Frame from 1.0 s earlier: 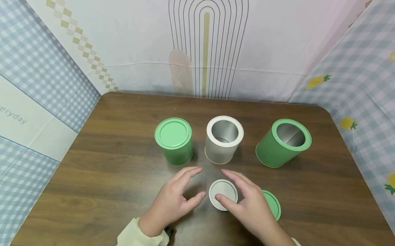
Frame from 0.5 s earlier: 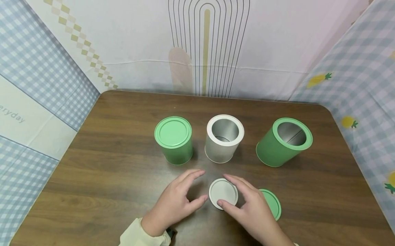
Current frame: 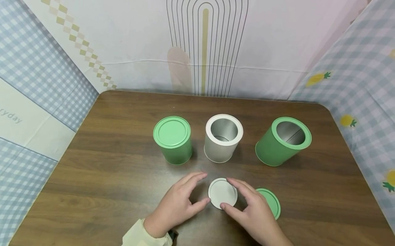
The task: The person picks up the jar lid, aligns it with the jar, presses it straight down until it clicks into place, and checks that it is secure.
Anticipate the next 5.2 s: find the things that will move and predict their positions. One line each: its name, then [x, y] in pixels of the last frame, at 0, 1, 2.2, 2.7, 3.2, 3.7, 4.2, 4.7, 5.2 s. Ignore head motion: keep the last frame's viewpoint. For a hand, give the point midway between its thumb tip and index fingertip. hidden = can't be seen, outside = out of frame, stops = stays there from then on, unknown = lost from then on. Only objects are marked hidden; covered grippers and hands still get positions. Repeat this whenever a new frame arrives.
left hand: [210, 187] [214, 192] [215, 192] [215, 193] [216, 193] [216, 192] stops
right hand: [225, 192] [231, 194] [232, 196] [234, 193] [232, 193] stops

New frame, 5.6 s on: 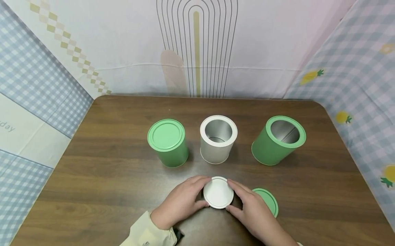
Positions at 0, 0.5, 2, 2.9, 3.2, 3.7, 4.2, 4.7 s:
white round lid: [218, 193] [219, 189] [220, 178] [219, 175] [219, 174] [218, 172] [218, 170] [217, 169]
left hand: [212, 190] [212, 187] [210, 177] [210, 175] [210, 174] [209, 172] stops
right hand: [228, 193] [228, 191] [230, 180] [230, 178] [230, 177] [229, 176] stops

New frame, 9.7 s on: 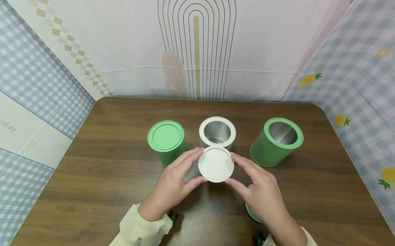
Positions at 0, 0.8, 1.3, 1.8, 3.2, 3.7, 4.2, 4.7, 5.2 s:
white round lid: [216, 164] [216, 163] [216, 162] [216, 161] [217, 159] [216, 159] [216, 157] [216, 156] [216, 154]
right hand: [230, 170] [230, 168] [230, 168] [230, 165] [231, 164] [228, 164] [228, 162] [229, 161] [229, 159]

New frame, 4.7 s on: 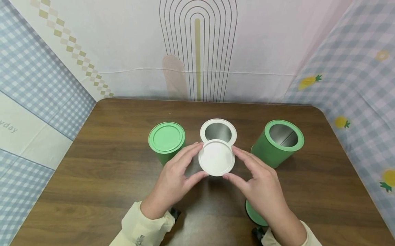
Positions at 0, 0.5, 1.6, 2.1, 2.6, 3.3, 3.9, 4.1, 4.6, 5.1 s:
white round lid: [217, 158] [217, 155] [216, 153] [216, 154] [216, 153] [216, 152] [215, 151] [215, 151] stops
right hand: [229, 163] [229, 161] [229, 158] [230, 159] [229, 159] [229, 158] [227, 158] [227, 157] [225, 156] [225, 154]

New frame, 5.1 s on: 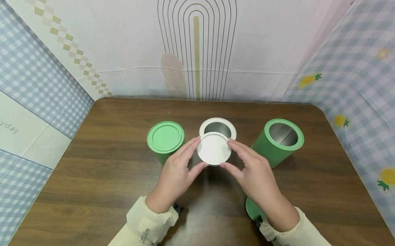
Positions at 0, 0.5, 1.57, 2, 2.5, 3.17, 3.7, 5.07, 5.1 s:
white round lid: [214, 148] [214, 147] [215, 146] [215, 145] [215, 144] [215, 142] [215, 141] [215, 138] [215, 138]
right hand: [225, 154] [226, 152] [226, 151] [226, 150] [226, 149] [227, 147] [226, 146] [227, 143] [227, 142]

